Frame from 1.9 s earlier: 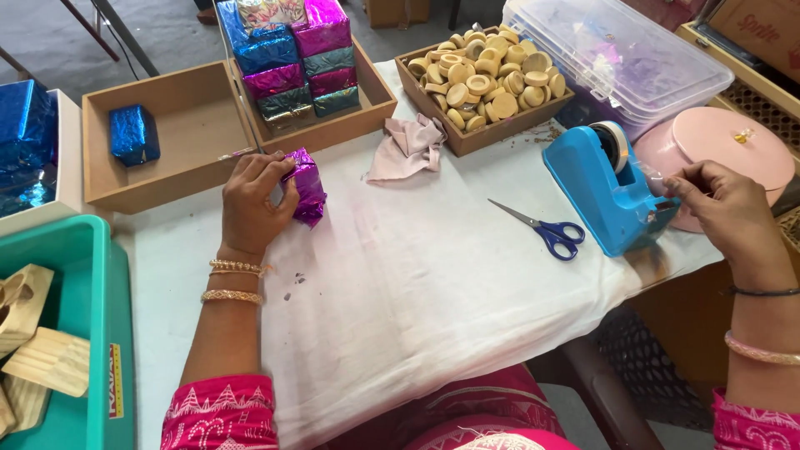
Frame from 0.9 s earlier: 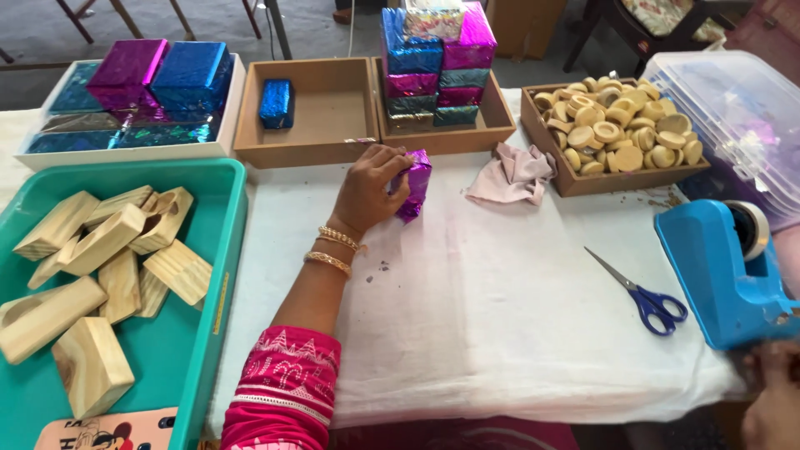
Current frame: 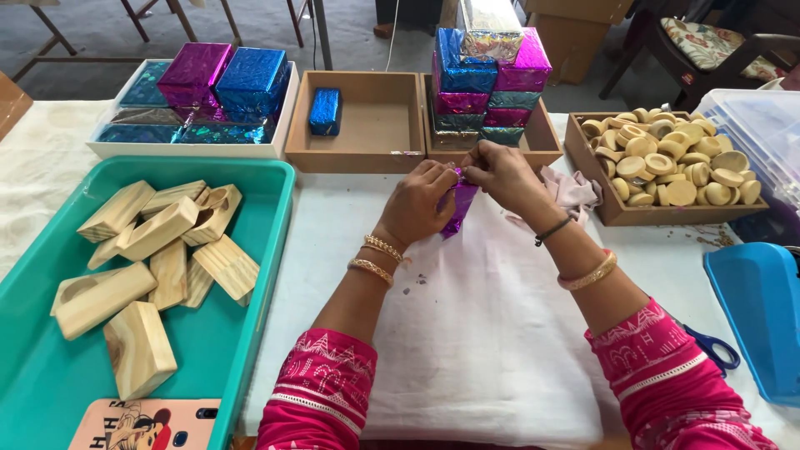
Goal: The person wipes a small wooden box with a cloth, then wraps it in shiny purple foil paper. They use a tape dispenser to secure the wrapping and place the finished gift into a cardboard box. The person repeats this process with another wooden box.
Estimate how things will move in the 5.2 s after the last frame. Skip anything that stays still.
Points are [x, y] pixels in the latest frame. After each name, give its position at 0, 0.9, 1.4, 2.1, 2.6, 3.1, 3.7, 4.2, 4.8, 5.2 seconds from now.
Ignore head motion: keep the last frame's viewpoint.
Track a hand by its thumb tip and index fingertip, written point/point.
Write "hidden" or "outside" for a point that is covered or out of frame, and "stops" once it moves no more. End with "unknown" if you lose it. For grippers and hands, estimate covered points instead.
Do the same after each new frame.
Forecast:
purple foil-wrapped small box: [459, 204] [459, 202] [460, 202] [458, 202] [460, 198] [459, 202] [456, 201] [448, 194] [450, 161] [443, 189]
left hand: [451, 193]/[456, 179] [452, 192]/[454, 179] [452, 191]/[454, 178] [451, 189]/[455, 173] [451, 189]/[452, 177] [453, 189]/[455, 174] [452, 192]/[457, 170] [458, 184]/[447, 147] [428, 177]/[422, 154] [445, 188]/[443, 160]
right hand: [464, 170]/[470, 167] [467, 173]/[473, 165] [462, 164]/[467, 160] [459, 174]/[471, 162] [479, 159]/[490, 152] [463, 174]/[467, 158] [472, 174]/[465, 162] [472, 160]/[467, 153] [459, 166]/[458, 144] [455, 190]/[454, 155]

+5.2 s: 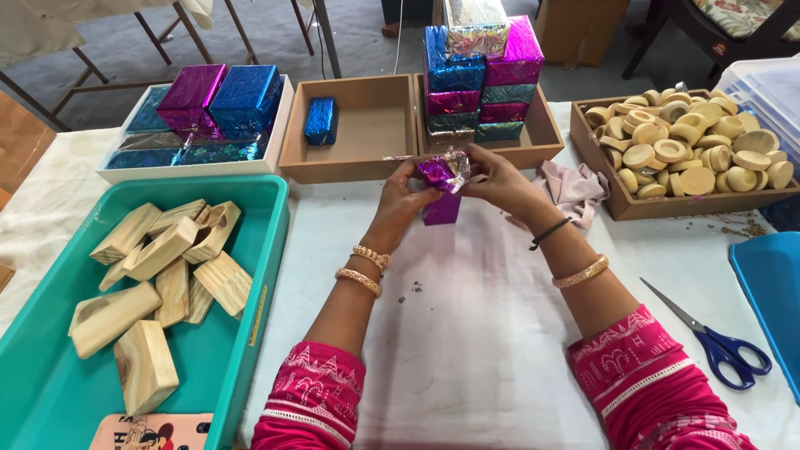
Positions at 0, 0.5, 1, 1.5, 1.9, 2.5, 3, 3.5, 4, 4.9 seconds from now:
left hand: [443, 190]/[439, 161] [452, 192]/[447, 161] [454, 192]/[446, 157] [451, 187]/[446, 159] [446, 185]/[447, 168] [444, 182]/[442, 167] [446, 178]/[442, 168] [443, 172]/[438, 168] [416, 170]/[418, 158] [428, 177]/[416, 177]
right hand: [454, 190]/[452, 154] [457, 154]/[462, 150] [447, 167]/[455, 155] [451, 159]/[459, 150] [455, 164]/[458, 149] [458, 181]/[462, 167] [452, 182]/[460, 149] [451, 171]/[455, 146] [449, 181]/[452, 156] [448, 178]/[444, 156]

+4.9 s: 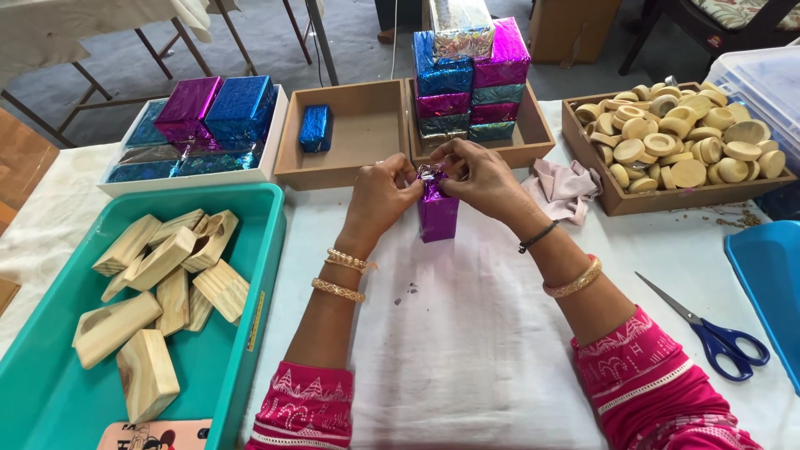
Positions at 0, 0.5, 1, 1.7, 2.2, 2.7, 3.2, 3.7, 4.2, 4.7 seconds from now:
left hand: [423, 182]/[411, 182] [432, 188]/[432, 183] [437, 184]/[425, 154] [432, 185]/[431, 180] [434, 197]/[433, 190] [437, 199]/[435, 183] [434, 199]/[441, 187] [433, 197]/[437, 186] [438, 203]/[440, 183] [433, 202]/[434, 189]
right hand: [443, 182]/[438, 160] [441, 185]/[434, 162] [442, 184]/[439, 171] [450, 187]/[448, 181] [452, 199]/[446, 185] [448, 196]/[443, 176] [447, 198]/[449, 181] [447, 200]/[449, 176] [447, 192]/[452, 169] [473, 167]/[481, 151]

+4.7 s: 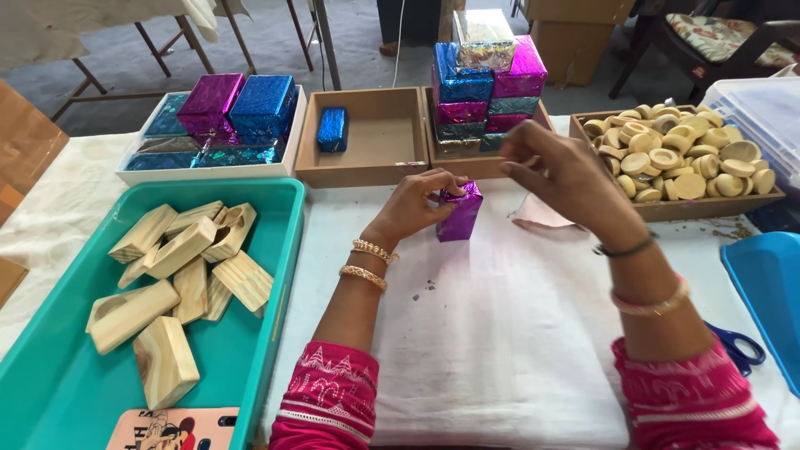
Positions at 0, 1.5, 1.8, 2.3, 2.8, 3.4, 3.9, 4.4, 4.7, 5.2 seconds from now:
piece of clear tape: hidden outside outside outside [737, 349] [457, 189] [453, 191] hidden hidden hidden
left hand: [457, 205]/[459, 193] [454, 207]/[458, 194] [454, 204]/[457, 191] [451, 205]/[457, 190] [453, 207]/[456, 193] [451, 209]/[453, 190] [456, 210]/[445, 177] [455, 211]/[452, 189] [451, 211]/[448, 191] [455, 220]/[452, 177]
right hand: [506, 172]/[514, 157] outside outside outside [751, 350]/[758, 349] [461, 192]/[468, 190] [460, 193]/[473, 192] [467, 191]/[471, 176] [469, 189]/[469, 179] [485, 174]/[474, 183]

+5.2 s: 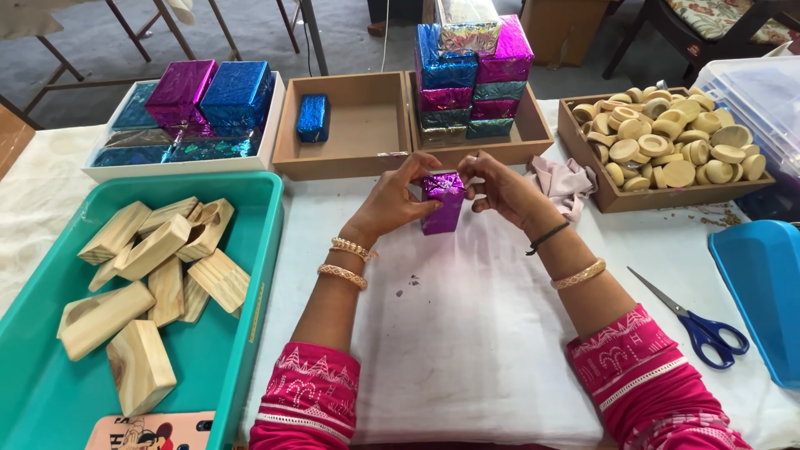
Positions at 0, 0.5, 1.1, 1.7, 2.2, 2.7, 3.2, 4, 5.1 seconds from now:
purple foil-wrapped small box: [442, 204] [463, 187] [452, 168] [392, 125] [327, 143] [355, 143] [349, 113] [332, 109] [332, 109]
left hand: [443, 209]/[439, 164] [453, 205]/[468, 168] [431, 176]/[425, 165] [406, 185]/[408, 189] [416, 193]/[412, 192] [413, 191]/[415, 192] [415, 194]/[412, 192] [411, 189]/[412, 190] [172, 221]/[165, 207]
right hand: [474, 159]/[463, 170] [480, 157]/[473, 150] [466, 159]/[479, 128] [413, 119]/[419, 97] [339, 130]/[349, 124] [372, 155]/[363, 134] [344, 122]/[362, 108] [399, 147]/[398, 132] [486, 196]/[484, 176]

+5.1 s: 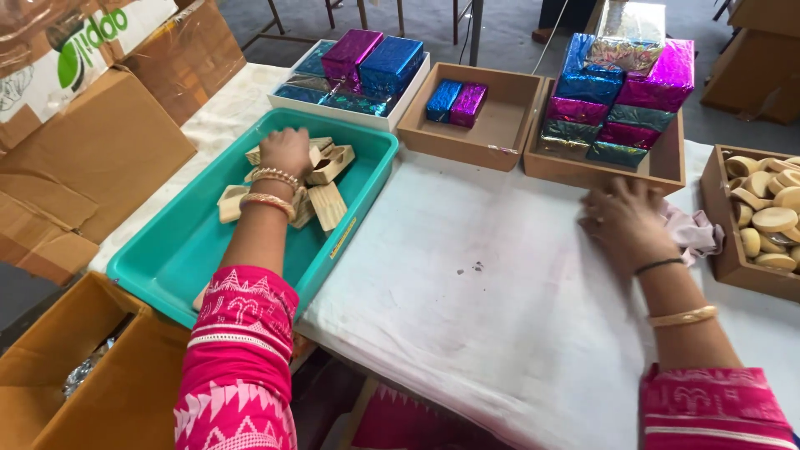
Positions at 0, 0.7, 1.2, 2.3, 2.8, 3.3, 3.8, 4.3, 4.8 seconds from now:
pale pink cloth: [689, 233] [613, 210] [530, 200] [507, 179] [488, 212] [547, 200] [489, 193] [493, 193] [473, 192]
small wooden box with swivel lid: [290, 160] [455, 137] [520, 221] [500, 219] [496, 204] [504, 240] [492, 209] [482, 190] [469, 172]
left hand: [305, 153]/[303, 141] [437, 145]/[460, 125] [509, 230]/[526, 223] [503, 185]/[523, 184] [485, 168]/[505, 165] [528, 215]/[539, 219] [483, 168]/[508, 174] [472, 156]/[497, 160] [450, 142]/[475, 147]
right hand: [581, 221]/[587, 202] [628, 186]/[638, 176] [544, 202]/[546, 187] [509, 198]/[518, 176] [512, 213]/[513, 198] [556, 183]/[552, 186] [498, 213]/[494, 201] [500, 209]/[498, 207] [460, 239]/[475, 209]

